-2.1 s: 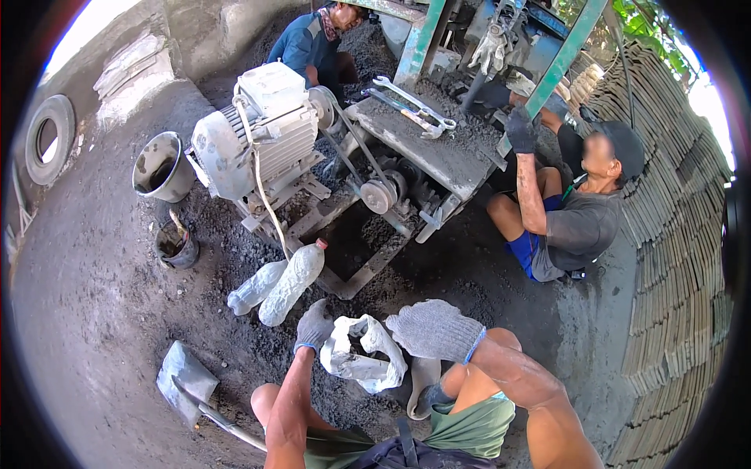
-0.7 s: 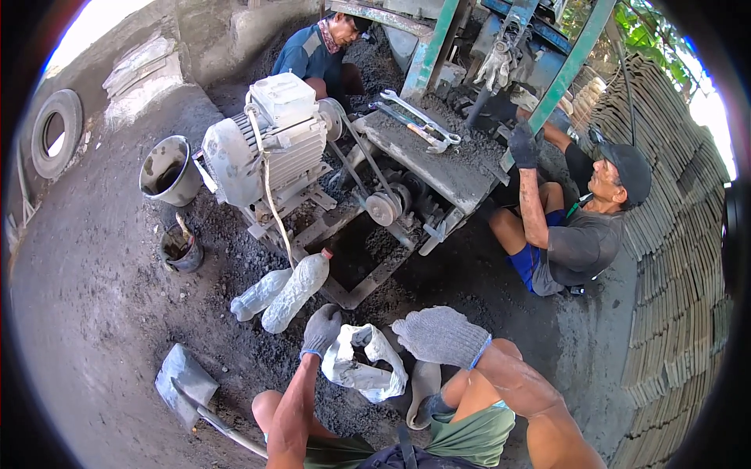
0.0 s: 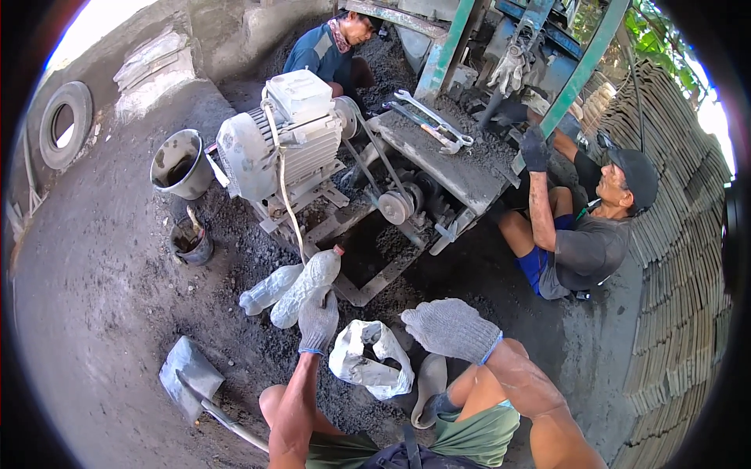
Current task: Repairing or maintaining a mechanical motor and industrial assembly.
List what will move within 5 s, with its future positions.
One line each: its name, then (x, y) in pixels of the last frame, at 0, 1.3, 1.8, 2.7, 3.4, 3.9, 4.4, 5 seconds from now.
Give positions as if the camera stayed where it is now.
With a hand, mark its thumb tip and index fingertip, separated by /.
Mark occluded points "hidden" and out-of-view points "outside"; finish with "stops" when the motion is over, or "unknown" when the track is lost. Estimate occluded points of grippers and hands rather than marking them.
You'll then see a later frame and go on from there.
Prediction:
left hand: (332, 294)/(330, 287) (338, 293)/(338, 293) (340, 294)/(341, 295) (345, 296)/(345, 297) stops

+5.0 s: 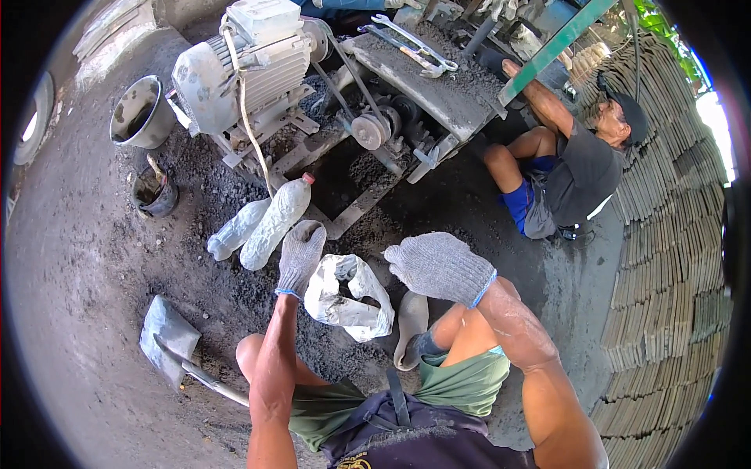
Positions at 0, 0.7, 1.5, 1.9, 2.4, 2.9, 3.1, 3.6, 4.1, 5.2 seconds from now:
left hand: (321, 231)/(321, 231) (322, 231)/(321, 230) (322, 230)/(322, 229) (323, 230)/(322, 229) (323, 230)/(322, 228) (323, 230)/(321, 229) (322, 230)/(320, 229) (323, 231)/(321, 229) (326, 233)/(324, 231) (342, 276)/(337, 257)
right hand: (397, 271)/(399, 261) (396, 271)/(397, 260) (394, 272)/(395, 261) (395, 273)/(393, 262) (393, 273)/(394, 262) (392, 274)/(394, 263) (391, 275)/(393, 264) (391, 275)/(393, 264) (393, 274)/(395, 262) (377, 301)/(375, 295)

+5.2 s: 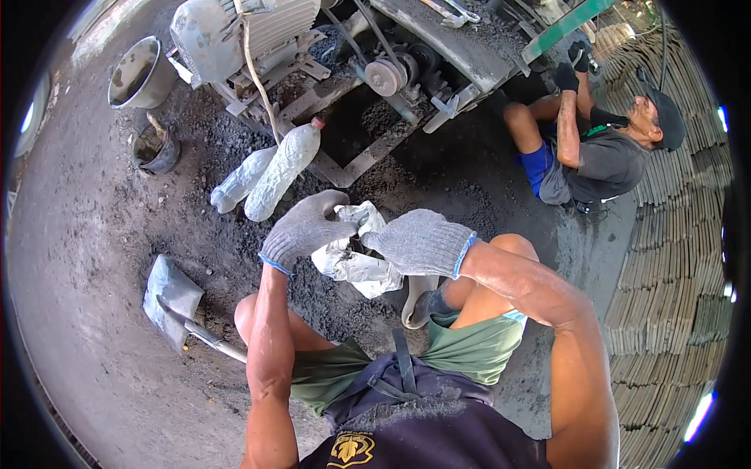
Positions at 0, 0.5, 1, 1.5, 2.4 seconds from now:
white plastic bag with metal parts: (357, 252) (368, 260) (352, 256) (300, 247) (252, 246)
left hand: (350, 226)/(346, 205) (346, 229)/(354, 204) (314, 202)/(321, 182) (237, 219)/(240, 195) (205, 195)/(188, 183)
right hand: (389, 254)/(386, 246) (391, 274)/(396, 264) (412, 267)/(414, 261) (388, 257)/(382, 246) (385, 242)/(379, 227)

